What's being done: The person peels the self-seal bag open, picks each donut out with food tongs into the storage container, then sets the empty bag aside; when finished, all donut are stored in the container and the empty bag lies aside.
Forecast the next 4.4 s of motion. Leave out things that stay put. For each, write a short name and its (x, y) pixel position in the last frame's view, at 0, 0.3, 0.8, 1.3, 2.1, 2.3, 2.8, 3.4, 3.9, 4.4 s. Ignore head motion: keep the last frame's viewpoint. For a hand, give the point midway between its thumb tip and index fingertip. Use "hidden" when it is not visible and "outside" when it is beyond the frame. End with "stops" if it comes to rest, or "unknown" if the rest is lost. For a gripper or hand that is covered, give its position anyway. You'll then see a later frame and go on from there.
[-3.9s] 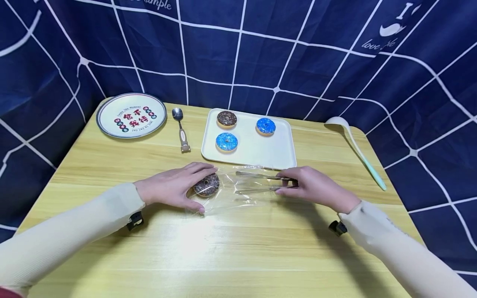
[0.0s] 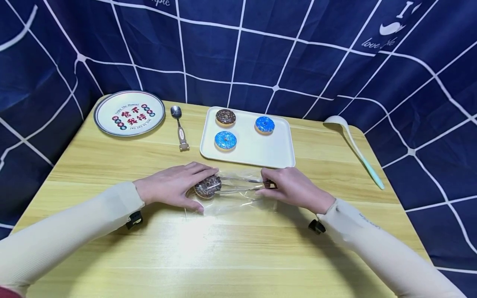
metal food tongs: (241, 185) (243, 185) (244, 186) (244, 187) (246, 189) (252, 189) (278, 187) (308, 166) (294, 157) (294, 156)
chocolate sprinkled donut: (207, 185) (209, 187) (210, 187) (209, 188) (211, 189) (216, 189) (241, 183) (271, 154) (265, 148) (264, 146)
clear plastic self-seal bag: (232, 191) (232, 192) (235, 194) (235, 195) (234, 194) (232, 192) (224, 190) (213, 190) stops
left hand: (217, 190) (217, 191) (215, 176) (213, 172) (212, 175) (210, 173) (204, 173) (193, 172) (194, 172) (197, 170)
right hand: (271, 192) (272, 193) (274, 193) (273, 195) (274, 196) (281, 197) (306, 198) (335, 182) (319, 169) (316, 167)

